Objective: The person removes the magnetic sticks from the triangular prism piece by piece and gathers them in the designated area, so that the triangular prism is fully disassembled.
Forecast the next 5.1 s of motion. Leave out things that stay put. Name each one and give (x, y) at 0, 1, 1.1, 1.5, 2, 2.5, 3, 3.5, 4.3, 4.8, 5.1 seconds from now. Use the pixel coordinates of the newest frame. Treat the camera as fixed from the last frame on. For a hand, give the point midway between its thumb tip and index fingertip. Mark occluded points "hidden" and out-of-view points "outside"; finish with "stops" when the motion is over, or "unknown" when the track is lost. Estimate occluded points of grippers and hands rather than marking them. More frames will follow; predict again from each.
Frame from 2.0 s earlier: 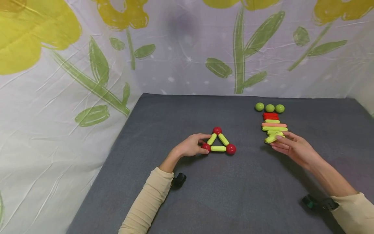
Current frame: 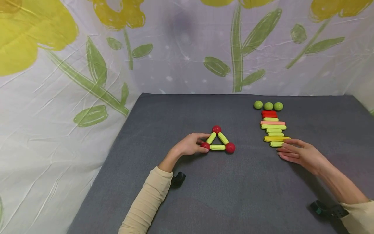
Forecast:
red magnetic ball: (230, 148) (230, 148) (230, 148) (230, 148) (230, 148) (229, 148) (229, 147) (230, 146) (232, 142) (235, 140) (241, 136)
right hand: (278, 141) (264, 144) (258, 145) (240, 147) (229, 147) (223, 145) (223, 145) (224, 143) (226, 141) (229, 138) (236, 134)

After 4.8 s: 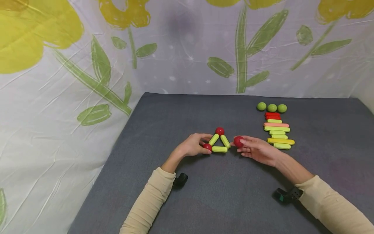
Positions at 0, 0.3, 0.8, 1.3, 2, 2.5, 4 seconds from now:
red magnetic ball: (238, 142) (245, 137) (260, 125) (277, 116) (292, 114) (296, 114) (291, 110)
right hand: (232, 140) (239, 135) (257, 122) (273, 116) (288, 112) (291, 111) (283, 107)

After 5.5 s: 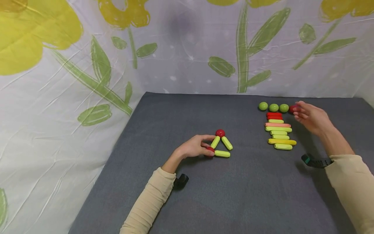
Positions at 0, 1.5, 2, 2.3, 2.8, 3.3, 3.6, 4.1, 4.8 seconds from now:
short lime-green magnetic stick: (227, 143) (227, 143) (227, 143) (227, 141) (228, 142) (228, 143) (230, 143) (238, 143) (260, 147)

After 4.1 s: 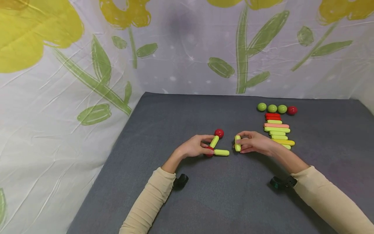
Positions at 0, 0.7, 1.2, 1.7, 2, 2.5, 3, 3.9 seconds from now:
short lime-green magnetic stick: (238, 143) (259, 147) (272, 145) (281, 152) (282, 153) (285, 152) (286, 152) (283, 152)
right hand: (230, 139) (254, 143) (269, 142) (278, 150) (278, 151) (281, 149) (288, 148) (285, 145)

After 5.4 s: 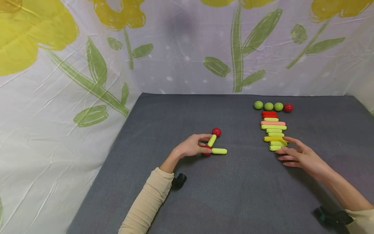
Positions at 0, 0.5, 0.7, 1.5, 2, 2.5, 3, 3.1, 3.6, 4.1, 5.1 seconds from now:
right hand: (277, 142) (265, 145) (256, 144) (232, 135) (220, 136) (213, 140) (209, 143) (209, 144) (208, 148) (210, 149) (214, 153)

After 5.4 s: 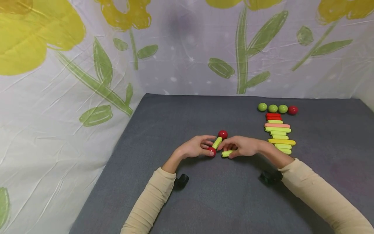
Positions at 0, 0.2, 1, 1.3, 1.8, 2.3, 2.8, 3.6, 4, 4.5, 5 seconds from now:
short lime-green magnetic stick: (228, 153) (230, 150) (251, 144) (256, 145) (265, 149) (280, 155) (283, 157) (284, 156) (283, 156) (283, 156) hidden
right hand: (219, 153) (221, 150) (243, 139) (251, 140) (263, 143) (279, 150) (281, 155) (282, 156) (284, 153) (282, 152) (264, 148)

